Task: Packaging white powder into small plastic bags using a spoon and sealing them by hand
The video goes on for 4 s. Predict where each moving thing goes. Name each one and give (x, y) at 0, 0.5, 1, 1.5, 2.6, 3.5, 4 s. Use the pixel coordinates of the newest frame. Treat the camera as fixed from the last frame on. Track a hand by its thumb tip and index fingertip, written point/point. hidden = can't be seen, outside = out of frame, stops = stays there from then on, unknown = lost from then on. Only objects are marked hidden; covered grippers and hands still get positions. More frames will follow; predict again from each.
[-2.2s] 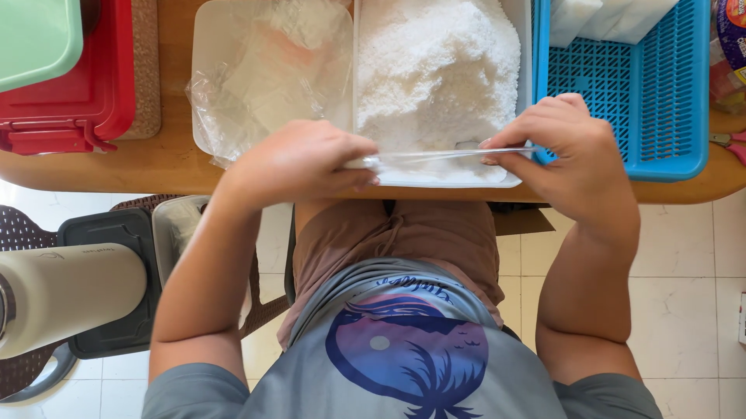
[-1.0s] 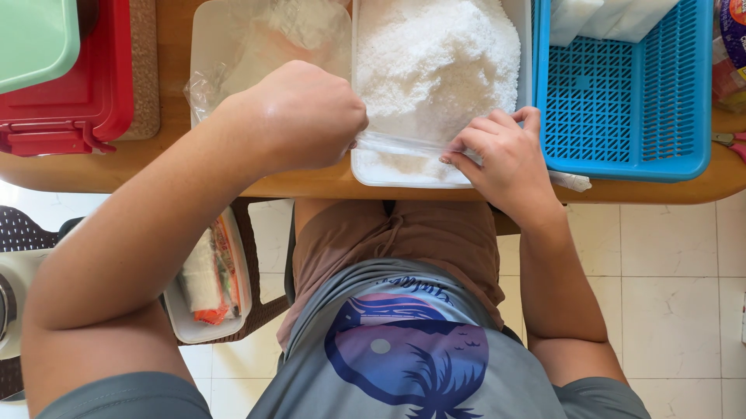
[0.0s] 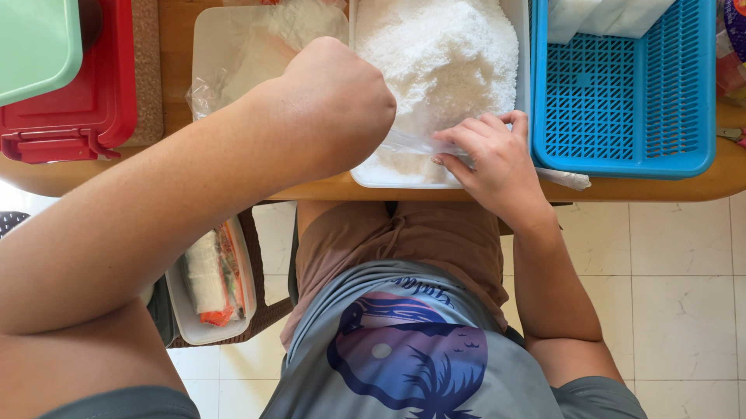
small clear plastic bag of white powder: (408, 142) (417, 144) (413, 143) (412, 145) (435, 104) (389, 126) (385, 135)
left hand: (340, 117)/(343, 142) (356, 128)/(357, 150) (351, 125)/(351, 148) (348, 128)/(350, 148) (436, 169)/(458, 135) (360, 93)/(407, 57) (365, 99)/(404, 74)
right hand: (437, 154)/(439, 144) (426, 153)/(443, 153) (418, 148)/(419, 143) (410, 155)/(406, 135) (458, 23)/(479, 24) (386, 172)/(378, 178) (403, 163)/(378, 168)

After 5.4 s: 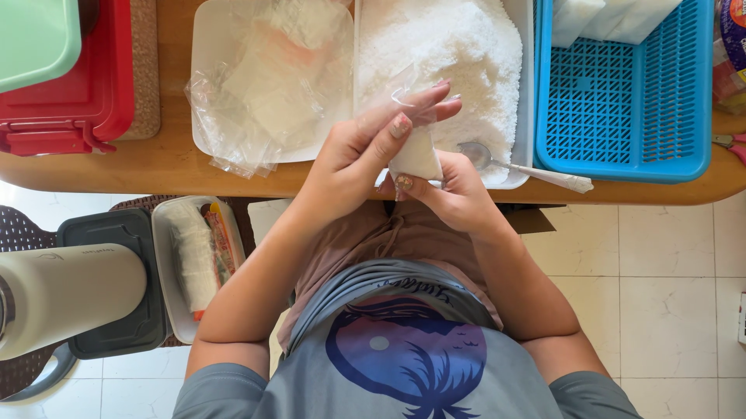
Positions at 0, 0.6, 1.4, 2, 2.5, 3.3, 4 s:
small clear plastic bag of white powder: (414, 142) (406, 135) (420, 157) (408, 146) (405, 146) (420, 158) (421, 147)
left hand: (408, 123)/(446, 89) (402, 94)/(442, 67) (424, 136)/(463, 110) (392, 78)/(443, 59) (389, 69)/(443, 52) (423, 127)/(463, 86) (425, 114)/(456, 93)
right hand: (402, 180)/(399, 189) (406, 167)/(389, 147) (418, 153)/(399, 156) (397, 179)/(385, 169) (426, 157)/(389, 171) (402, 194)/(401, 170) (405, 192)/(402, 169)

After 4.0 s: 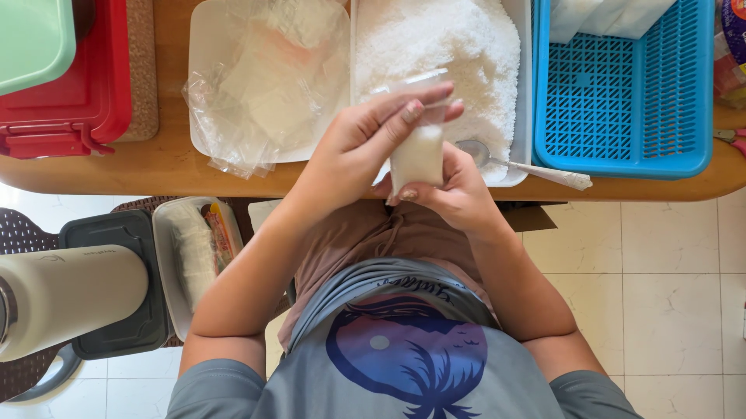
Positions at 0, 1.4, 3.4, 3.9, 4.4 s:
left hand: (420, 112)/(451, 90) (406, 107)/(443, 88) (415, 160)/(432, 132) (455, 208)/(487, 186) (431, 204)/(461, 194)
right hand: (403, 191)/(399, 168) (419, 171)/(395, 162) unknown

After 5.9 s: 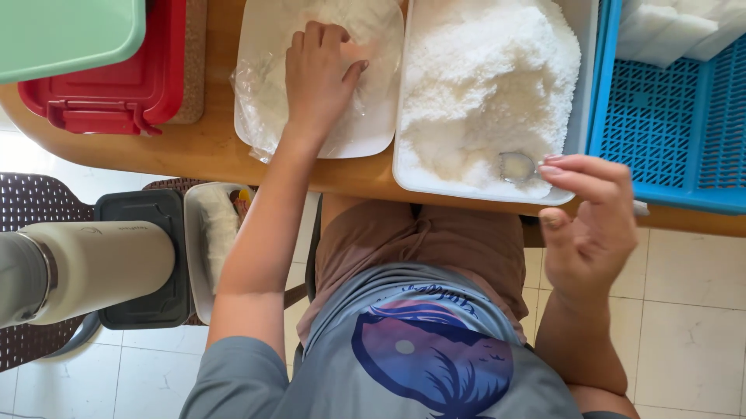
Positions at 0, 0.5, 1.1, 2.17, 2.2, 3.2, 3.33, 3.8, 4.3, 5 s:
small clear plastic bag: hidden (340, 55) (364, 98) (449, 149) (449, 149) (426, 140) (429, 143) (426, 139) (421, 148) (419, 147)
left hand: (360, 64)/(342, 42) (343, 50)/(338, 56) (356, 76)/(365, 87) (355, 138)/(364, 130) (348, 132)/(357, 126) (434, 177)/(423, 154) (431, 168)/(422, 150) (431, 176)/(423, 157) (424, 181)/(409, 156) (422, 184)/(416, 150)
right hand: (552, 211)/(550, 178) (542, 209)/(537, 183) (478, 195)/(478, 164) (552, 146)/(550, 140) (551, 146)/(551, 141) (443, 149)/(443, 165) (443, 150)/(440, 164) (431, 165)/(436, 158) (429, 160)/(430, 163) (423, 164)/(427, 164)

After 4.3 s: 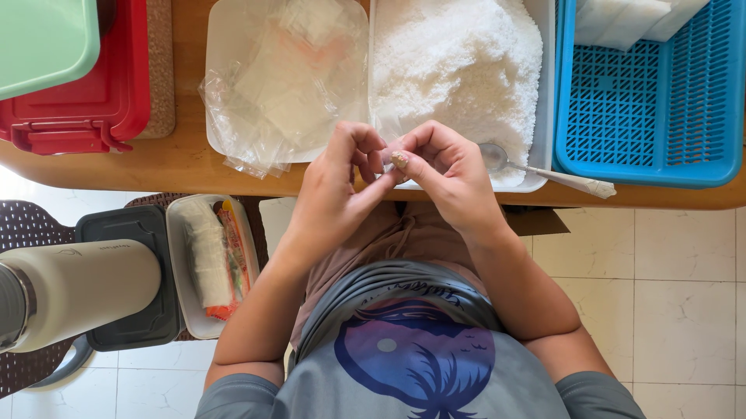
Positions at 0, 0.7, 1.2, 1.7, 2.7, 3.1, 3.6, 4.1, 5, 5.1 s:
small clear plastic bag: (387, 142) (385, 142) (382, 142) (381, 139) (380, 140) (379, 136) (372, 135) (370, 128) (387, 128) (385, 126)
left hand: (394, 175)/(375, 151) (392, 178)/(381, 145) (377, 161)/(367, 141) (388, 173)/(375, 151) (377, 157)/(369, 159) (369, 158)/(360, 149) (362, 149)/(362, 147) (362, 147)/(362, 142) (385, 143)/(384, 141) (385, 143)/(385, 141)
right hand: (396, 154)/(397, 157) (390, 158)/(394, 158) (396, 153)/(398, 158) (390, 154)/(396, 161) (394, 150)/(401, 157) (388, 157)/(396, 161) (376, 163)/(382, 143) (382, 156)/(383, 152) (394, 148)/(391, 143) (395, 145)/(393, 142)

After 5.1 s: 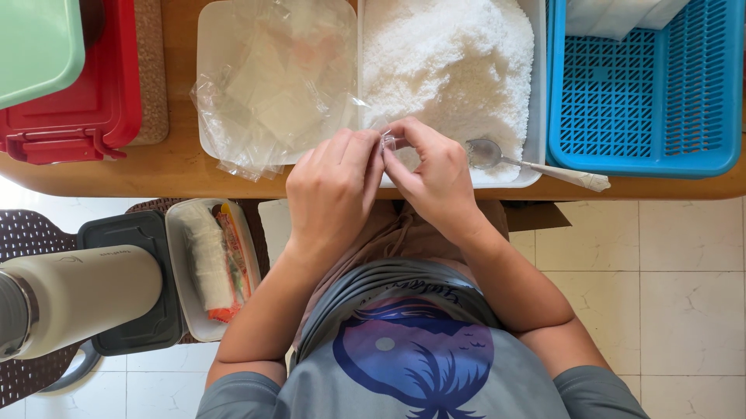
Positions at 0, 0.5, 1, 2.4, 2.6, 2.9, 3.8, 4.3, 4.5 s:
small clear plastic bag: (375, 126) (375, 131) (372, 132) (378, 136) (378, 136) (387, 132) (385, 138) (345, 125) (329, 126)
metal spoon: (537, 166) (537, 166) (537, 166) (513, 152) (516, 151) (501, 160) (450, 168) (389, 142) (366, 137)
left hand: (375, 143)/(375, 141) (370, 137)/(371, 133) (362, 136)/(366, 130) (370, 130)/(372, 128) (375, 130)/(377, 129) (381, 130)/(383, 130) (386, 132)/(387, 131) (347, 113)/(350, 110) (330, 107)/(332, 106)
right hand: (386, 144)/(384, 142) (386, 143)/(377, 134) (553, 188)/(594, 168) (563, 137)/(540, 141) (575, 139)/(555, 142) (567, 160)/(549, 158) (469, 178)/(468, 171) (395, 156)/(389, 144) (382, 149)/(370, 144)

